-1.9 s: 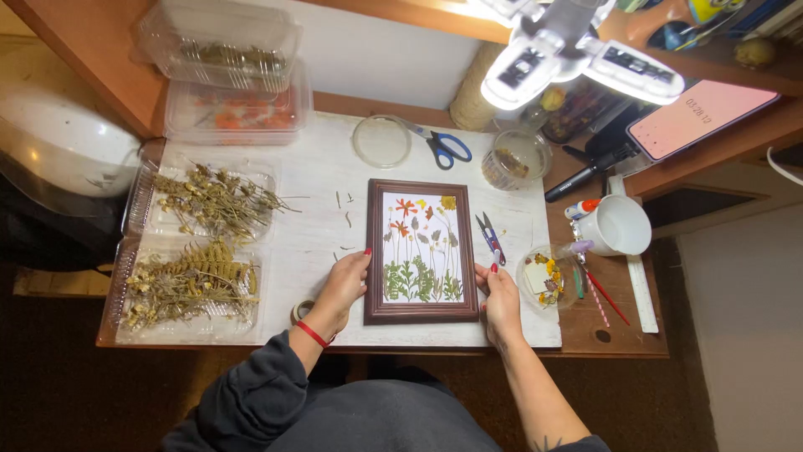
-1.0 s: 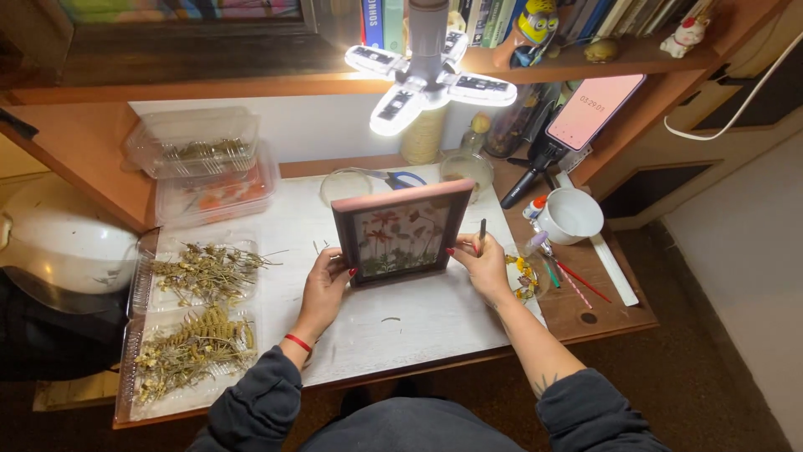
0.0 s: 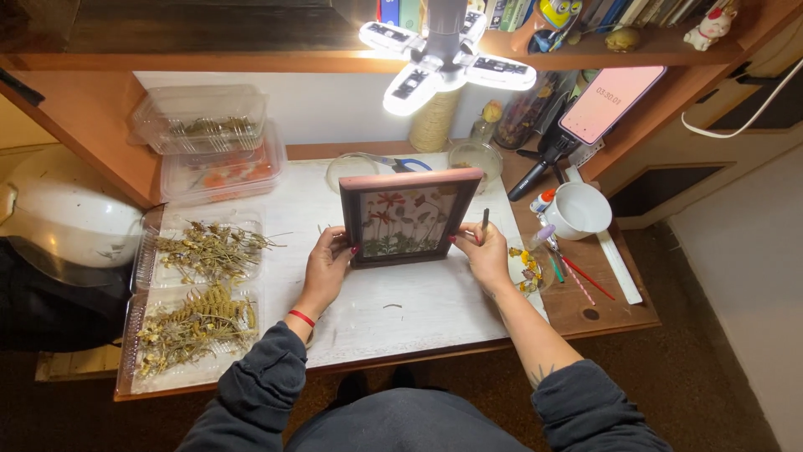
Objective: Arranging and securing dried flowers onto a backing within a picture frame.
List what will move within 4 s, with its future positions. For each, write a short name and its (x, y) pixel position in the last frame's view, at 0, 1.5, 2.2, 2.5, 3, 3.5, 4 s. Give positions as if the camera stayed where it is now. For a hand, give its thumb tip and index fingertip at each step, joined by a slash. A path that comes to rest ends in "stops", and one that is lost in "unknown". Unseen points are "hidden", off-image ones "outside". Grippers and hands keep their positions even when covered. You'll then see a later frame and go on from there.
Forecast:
wooden picture frame with pressed flowers: (406, 218) (402, 214) (337, 220) (291, 227) (233, 203) (183, 209) (181, 223)
metal tweezers: (484, 222) (474, 216) (464, 239) (448, 248) (430, 281) (404, 279) (384, 270)
left hand: (355, 249)/(353, 233) (346, 242)/(347, 227) (291, 248)/(292, 243) (243, 258)/(248, 249) (190, 249)/(193, 233) (144, 262)/(145, 246) (138, 273)/(142, 258)
right hand: (456, 236)/(477, 239) (449, 229)/(452, 224) (452, 249)/(458, 249) (458, 258)/(453, 244) (424, 300)/(428, 297) (394, 300)/(401, 303) (383, 287)/(382, 284)

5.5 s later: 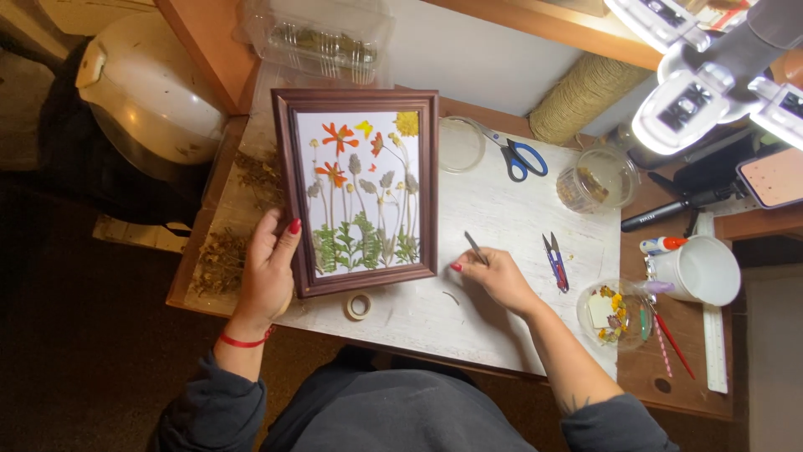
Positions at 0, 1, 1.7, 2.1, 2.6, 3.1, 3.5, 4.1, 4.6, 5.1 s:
wooden picture frame with pressed flowers: (358, 191) (341, 193) (320, 187) (307, 189) (323, 185) (322, 183) (346, 207) (338, 214) (440, 269) (468, 275)
metal tweezers: (476, 249) (494, 287) (490, 255) (450, 216) (522, 263) (476, 284) (528, 263) (488, 206) (578, 293) (550, 326)
small curved dried stem piece: (452, 296) (452, 299) (449, 267) (409, 232) hidden hidden hidden hidden hidden (395, 236)
left hand: (296, 224)/(306, 211) (291, 223)/(301, 209) (274, 224)/(280, 206) (262, 225)/(268, 205) (278, 222)/(285, 208) (286, 221)/(290, 206) (310, 236)/(317, 228) (300, 243)/(309, 234) (395, 281)/(399, 269) (428, 273)/(428, 263)
right hand: (461, 269)/(459, 270) (489, 291)/(485, 286) (484, 259)/(482, 256) (439, 220)/(444, 222) (531, 243)/(520, 253) (477, 279)/(469, 299) (527, 259)/(510, 260) (487, 214)/(476, 220) (581, 292)/(565, 305) (561, 315)/(544, 325)

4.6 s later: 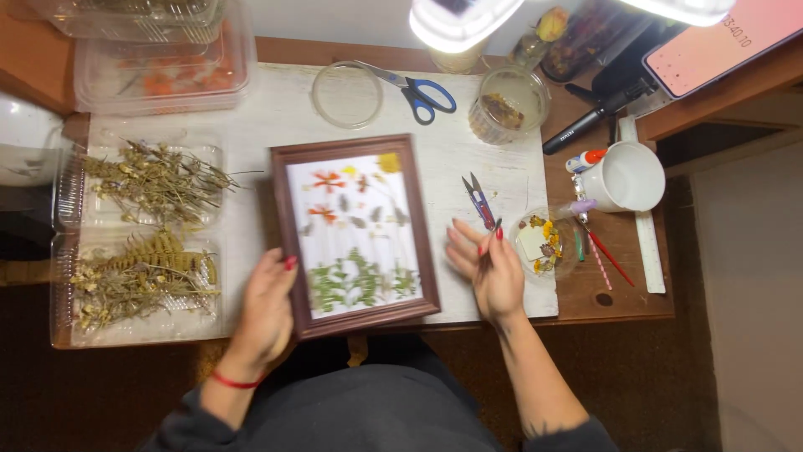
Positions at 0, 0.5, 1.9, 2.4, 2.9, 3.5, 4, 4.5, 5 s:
wooden picture frame with pressed flowers: (355, 235) (394, 232) (394, 223) stops
metal tweezers: (494, 235) (476, 273) (488, 251) (401, 189) (312, 177) (306, 177) (296, 183) (307, 175) (350, 302)
small curved dried stem piece: hidden (295, 209) (295, 209) (295, 209) (295, 209) (295, 209) (295, 209) (299, 196) (352, 261)
left hand: (289, 267)/(294, 251) (334, 246)/(337, 232) (326, 270)/(306, 237) (278, 301)/(262, 268) (266, 292)/(244, 257) (272, 286)/(250, 253) (272, 285)/(253, 253) (258, 270)/(263, 253) (304, 264)/(330, 265)
right hand: (498, 232)/(482, 251) (485, 259)/(470, 273) (484, 254)/(469, 265) (399, 189)/(393, 189) (309, 187)/(314, 190) (297, 185)/(305, 187) (289, 193)/(305, 197) (302, 188)/(304, 193) (349, 272)/(337, 269)

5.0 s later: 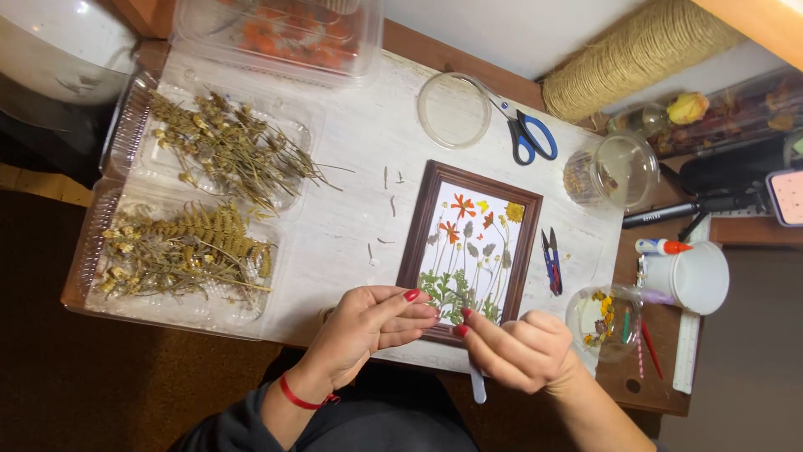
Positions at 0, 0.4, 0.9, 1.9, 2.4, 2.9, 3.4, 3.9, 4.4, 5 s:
metal tweezers: (474, 368) (486, 378) (521, 372) (509, 309) (516, 258) (509, 251) (512, 252) (519, 254) (525, 255) (513, 247)
small curved dried stem piece: (454, 305) (471, 310) (459, 320) (462, 321) (477, 277) (472, 272) stops
left hand: (407, 295)/(425, 300) (437, 313)/(448, 310) (442, 321)/(449, 303) (457, 328)/(454, 301) (447, 327)/(444, 301) (443, 326)/(440, 301) (442, 326)/(439, 302) (432, 325)/(432, 307) (408, 326)/(409, 311) (466, 324)/(477, 292)
right hand: (473, 330)/(467, 327) (489, 344)/(477, 342) (503, 339)/(508, 332) (496, 312)/(498, 306) (504, 263)/(508, 262) (497, 257)/(503, 259) (500, 259)/(504, 257) (504, 258)/(510, 258) (510, 258)/(514, 259) (501, 252)/(506, 251)

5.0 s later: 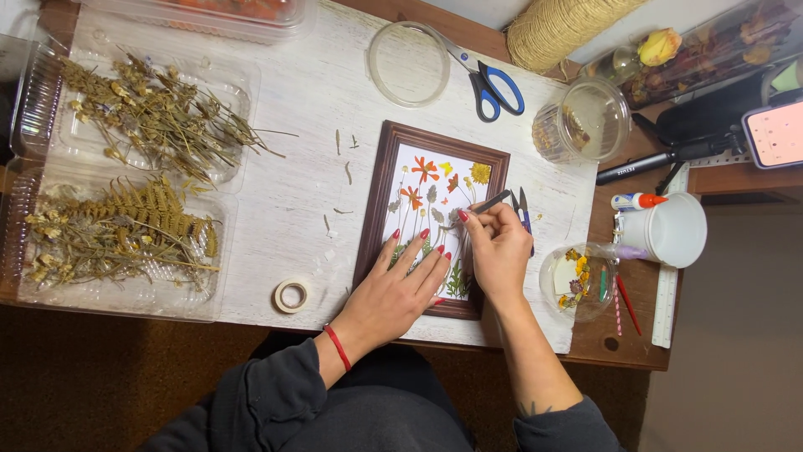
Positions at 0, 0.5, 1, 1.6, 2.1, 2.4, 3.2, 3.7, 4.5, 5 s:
metal tweezers: (479, 208) (476, 209) (493, 212) (417, 212) (347, 178) (344, 180) (506, 199) (494, 226) stops
short dried stem piece: (326, 222) (326, 222) (326, 222) (326, 222) (326, 222) (325, 223) (466, 224) (448, 251) stops
left hand: (432, 292)/(442, 258) (439, 301)/(440, 254) (437, 301)/(440, 255) (361, 344)/(354, 298) (347, 297)/(324, 246) (345, 298)/(324, 244) (353, 315)/(342, 267) (384, 331)/(380, 280) (381, 329)/(373, 281) (378, 328)/(371, 283)
right hand: (467, 215)/(473, 214) (464, 216)/(470, 214) (481, 217)/(486, 214) (402, 225)/(410, 219) (337, 194)/(356, 182) (334, 196)/(352, 185) (489, 205)/(498, 201) (479, 232)/(487, 233) stops

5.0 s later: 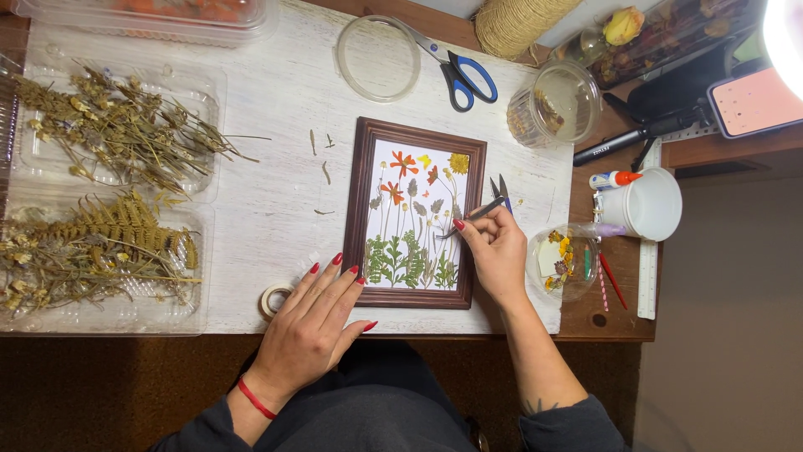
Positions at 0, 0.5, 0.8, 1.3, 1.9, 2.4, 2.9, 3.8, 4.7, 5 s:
metal tweezers: (474, 215) (474, 213) (472, 211) (471, 210) (494, 207) (411, 166) (332, 86) (418, 119) (419, 206) (418, 206)
straight dried stem piece: (312, 142) (312, 142) (312, 142) (312, 142) (312, 142) (312, 142) (312, 142) (384, 155) (378, 225) (377, 226)
left hand: (368, 325)/(357, 281) (369, 327)/(359, 286) (368, 327)/(358, 286) (369, 327)/(358, 285) (379, 340)/(370, 300) (320, 309)/(303, 269) (328, 219)/(301, 167) (305, 239)/(291, 192) (356, 289)/(358, 250) (356, 293)/(359, 250)
right hand: (461, 223)/(470, 222) (460, 222)/(469, 219) (459, 218)/(468, 218) (457, 218)/(467, 221) (480, 213)/(488, 209) (398, 178)/(406, 176) (320, 102)/(342, 96) (404, 136)/(413, 135) (403, 210)/(413, 208) (402, 209)/(411, 208)

